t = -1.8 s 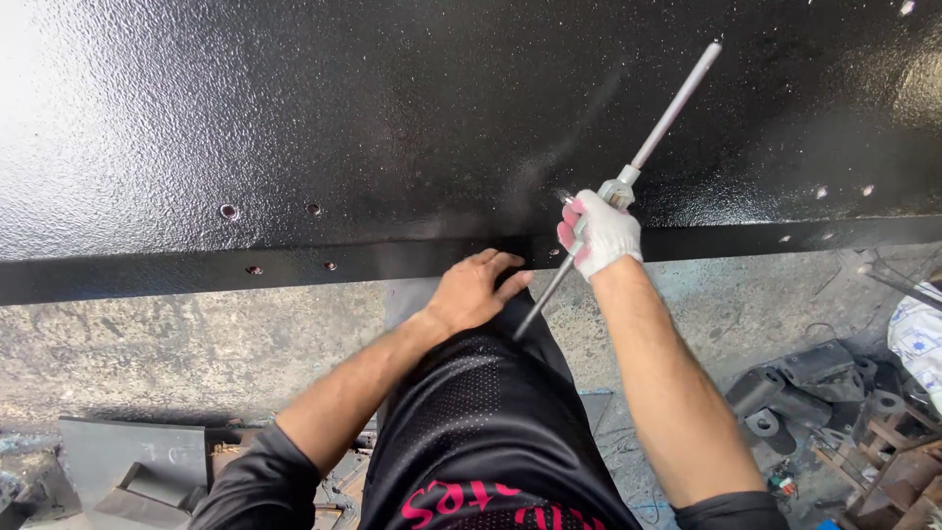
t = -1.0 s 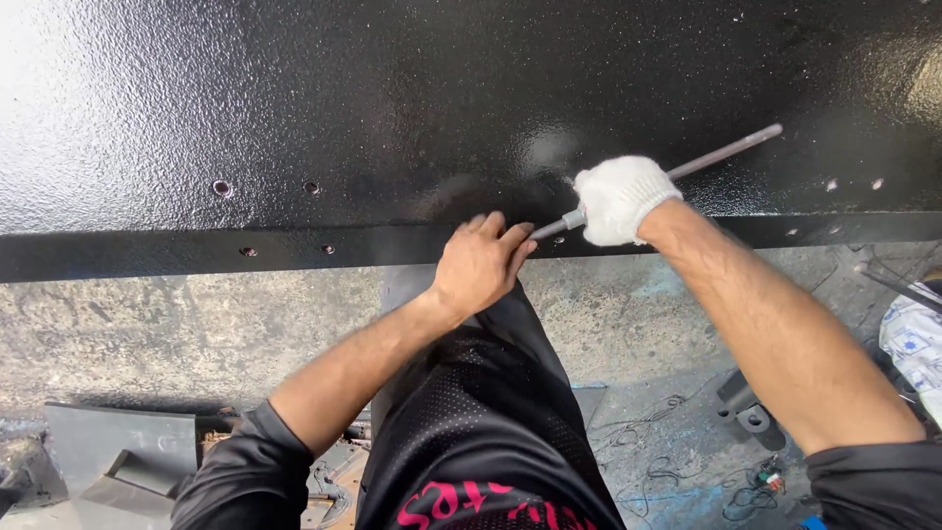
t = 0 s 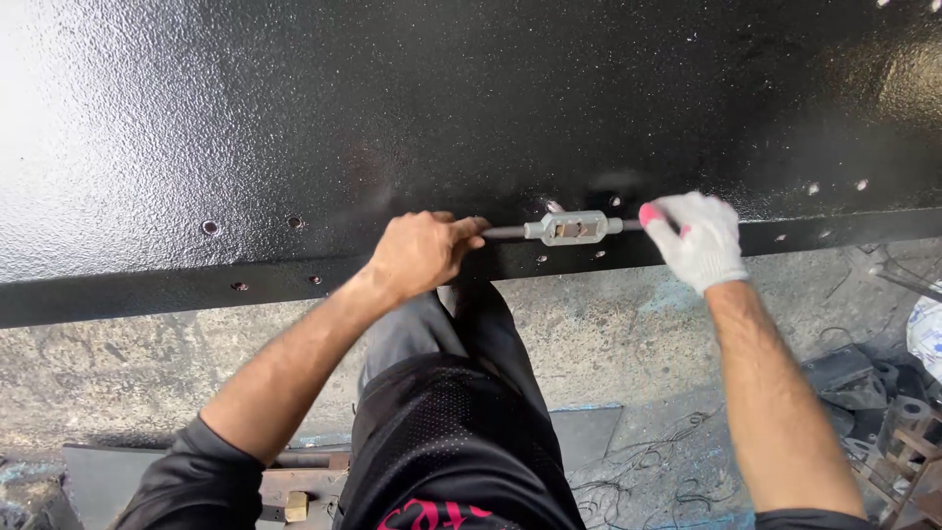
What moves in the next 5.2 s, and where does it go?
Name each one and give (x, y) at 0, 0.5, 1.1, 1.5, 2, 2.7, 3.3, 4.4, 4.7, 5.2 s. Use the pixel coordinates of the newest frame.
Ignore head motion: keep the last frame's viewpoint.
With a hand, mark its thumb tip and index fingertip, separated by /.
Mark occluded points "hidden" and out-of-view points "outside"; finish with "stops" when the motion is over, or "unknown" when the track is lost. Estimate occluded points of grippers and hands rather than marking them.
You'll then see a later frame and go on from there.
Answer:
silver tap wrench with tap: (574, 228) (579, 202) (562, 225) (574, 231) (578, 227) (581, 222) (583, 223) (589, 220) (573, 237) (547, 222)
left hand: (480, 238)/(483, 220) (643, 107)/(679, 71) (632, 226)/(649, 207) (547, 254)/(523, 247) (553, 250)/(531, 243) (529, 305)/(528, 288) (502, 245)/(507, 222) (452, 199)/(437, 192) (657, 99)/(673, 65) (436, 327)/(441, 328)
right hand: (647, 211)/(651, 217) (508, 290)/(486, 314) (455, 224)/(429, 228) (464, 303)/(464, 305) (563, 240)/(568, 214) (550, 230)/(556, 213) (580, 219)/(623, 161) (669, 199)/(673, 242) (499, 358)/(500, 328) (587, 356)/(583, 342)

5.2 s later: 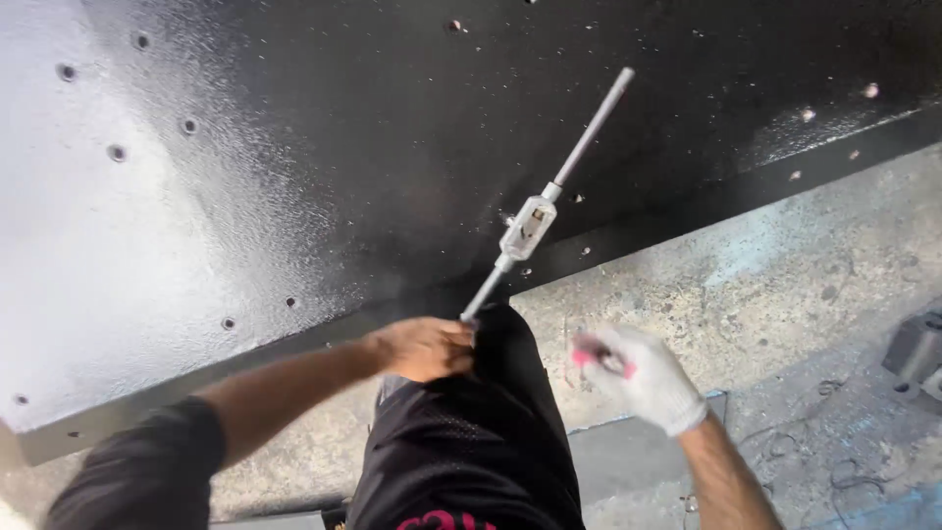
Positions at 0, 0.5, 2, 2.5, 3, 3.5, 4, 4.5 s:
silver tap wrench with tap: (528, 228) (522, 241) (529, 243) (517, 250) (533, 240) (519, 237) (507, 259) (530, 256)
left hand: (442, 356)/(445, 357) (389, 213)/(370, 192) (373, 119)/(367, 108) (695, 279)/(668, 297) (466, 392)/(453, 384) (457, 355)/(460, 333) (561, 1)/(567, 10) (707, 297)/(692, 302)
right hand: (581, 360)/(579, 345) (615, 258)/(625, 282) (614, 289)/(609, 287) (448, 435)/(446, 407) (509, 162)/(524, 126) (550, 132)/(604, 142) (471, 348)/(476, 369) (384, 186)/(357, 206)

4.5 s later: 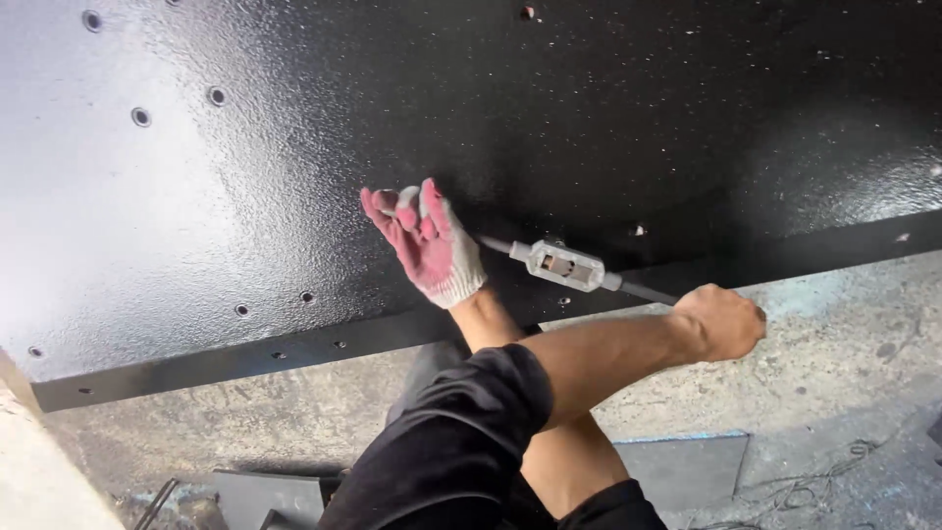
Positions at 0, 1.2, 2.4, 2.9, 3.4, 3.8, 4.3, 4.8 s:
silver tap wrench with tap: (565, 266) (571, 232) (567, 205) (597, 216) (575, 212) (589, 231) (589, 222) (591, 246)
left hand: (746, 330)/(727, 332) (506, 440)/(502, 434) (538, 198)/(546, 179) (554, 175)/(551, 157) (596, 316)/(575, 273) (567, 218)/(579, 177) (609, 155)/(631, 126) (511, 236)/(500, 218)
right hand: (421, 176)/(391, 197) (436, 371)/(466, 360) (554, 210)/(569, 199) (586, 288)/(585, 279) (545, 214)/(551, 211) (564, 226)/(563, 213) (576, 239)/(587, 226) (571, 282)/(593, 214)

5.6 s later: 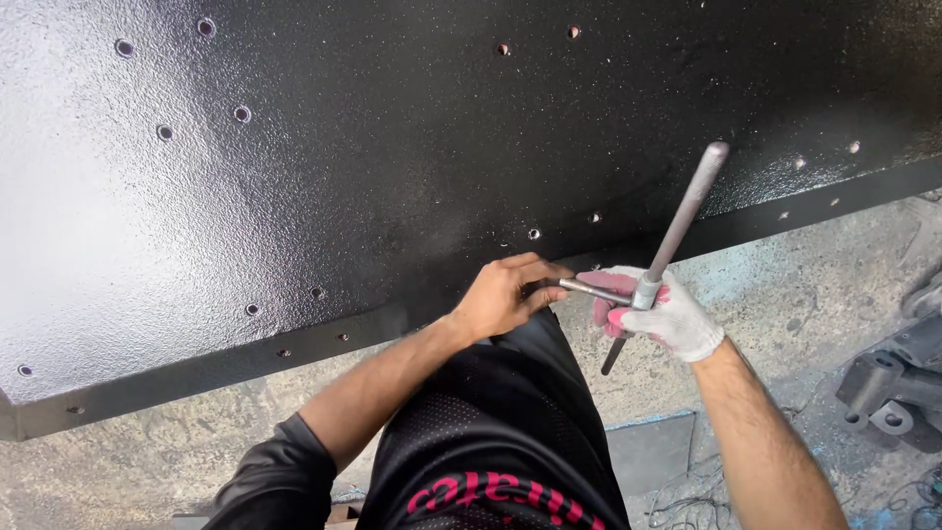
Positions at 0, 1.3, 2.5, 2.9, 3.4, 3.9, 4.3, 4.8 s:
silver tap wrench with tap: (645, 296) (622, 249) (588, 236) (600, 247) (594, 250) (583, 247) (608, 228) (625, 228)
left hand: (564, 299)/(568, 278) (421, 275)/(411, 231) (437, 304)/(397, 225) (472, 286)/(449, 260) (530, 295)/(529, 281) (491, 291)/(483, 273) (542, 319)/(534, 307) (539, 227)/(528, 216)
right hand: (615, 320)/(586, 282) (611, 270)/(606, 237) (575, 254)/(573, 233) (577, 225)/(592, 223) (603, 272)/(594, 218) (573, 260)/(581, 248) (580, 213)/(583, 220) (706, 219)/(719, 224)

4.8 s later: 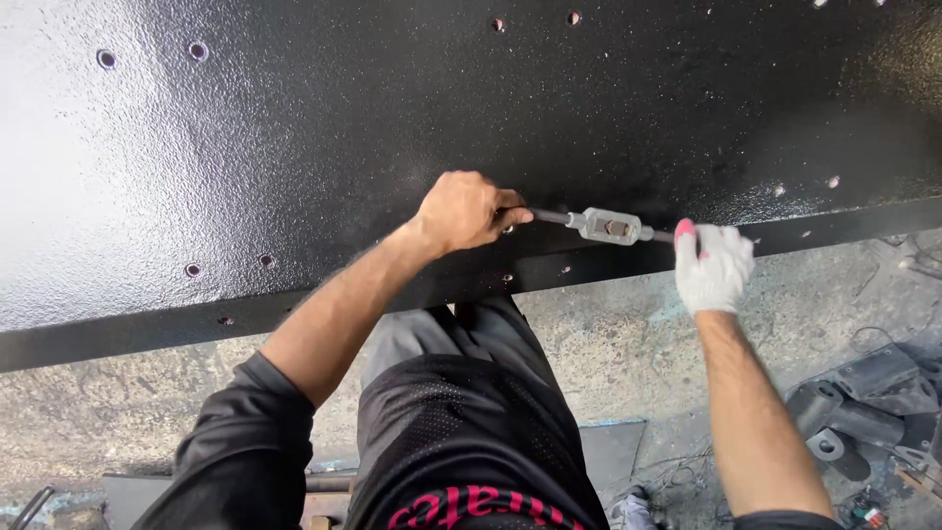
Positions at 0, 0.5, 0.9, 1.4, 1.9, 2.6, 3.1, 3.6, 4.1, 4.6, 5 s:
silver tap wrench with tap: (609, 227) (592, 247) (589, 228) (585, 240) (579, 196) (579, 238) (587, 229) (597, 236) (580, 227) (595, 244) (588, 247)
left hand: (530, 216)/(518, 203) (523, 199)/(519, 184) (515, 182)/(511, 151) (536, 293)/(519, 296) (524, 220)/(514, 209) (518, 281)/(511, 259) (512, 299)/(508, 282) (517, 289)/(520, 286) (510, 217)/(511, 194) (533, 291)/(525, 290) (526, 285)/(520, 271)
right hand: (682, 227)/(693, 233) (578, 263)/(613, 227) (560, 235)/(565, 229) (576, 212)/(576, 215) (584, 223)/(639, 162) (571, 252)/(582, 240) (551, 241)/(556, 234) (612, 211)/(666, 187) (563, 240)/(570, 230) (601, 207)/(606, 225) (589, 257)/(592, 243)

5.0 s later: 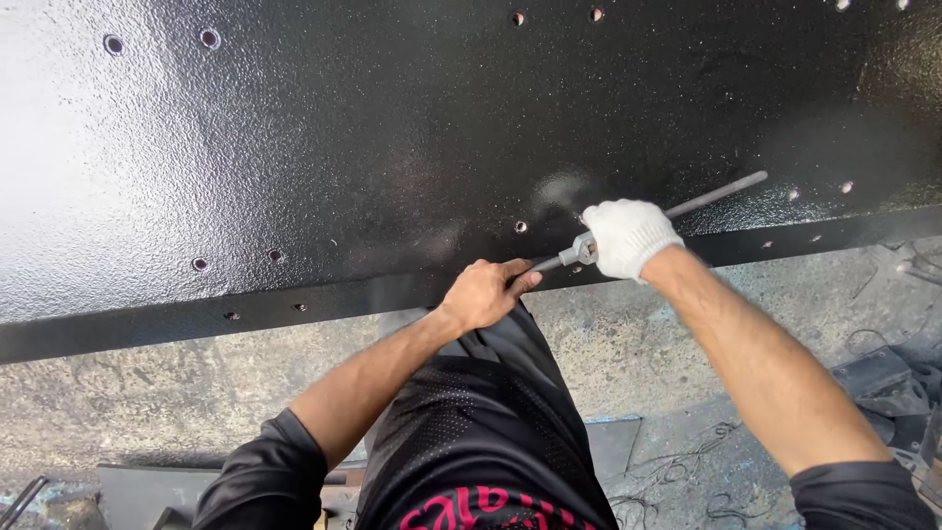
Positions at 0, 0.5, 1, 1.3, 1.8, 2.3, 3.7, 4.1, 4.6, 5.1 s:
silver tap wrench with tap: (605, 241) (611, 224) (619, 227) (616, 232) (612, 230) (594, 236) (603, 222) (607, 235) (617, 223) (595, 223)
left hand: (541, 278)/(533, 263) (518, 273)/(514, 252) (554, 295)/(552, 291) (538, 269)/(534, 259) (531, 236)/(525, 218) (537, 285)/(533, 284) (456, 226)/(448, 213) (418, 189)/(393, 147) (483, 249)/(482, 229) (534, 344)/(531, 350)
right hand: (605, 252)/(608, 237) (594, 239)/(598, 227) (600, 208)/(600, 210) (609, 256)/(606, 191) (581, 226)/(584, 216) (629, 210)/(687, 189) (669, 212)/(684, 229) (530, 273)/(517, 305) (530, 87)/(490, 100) (635, 78)/(669, 98)

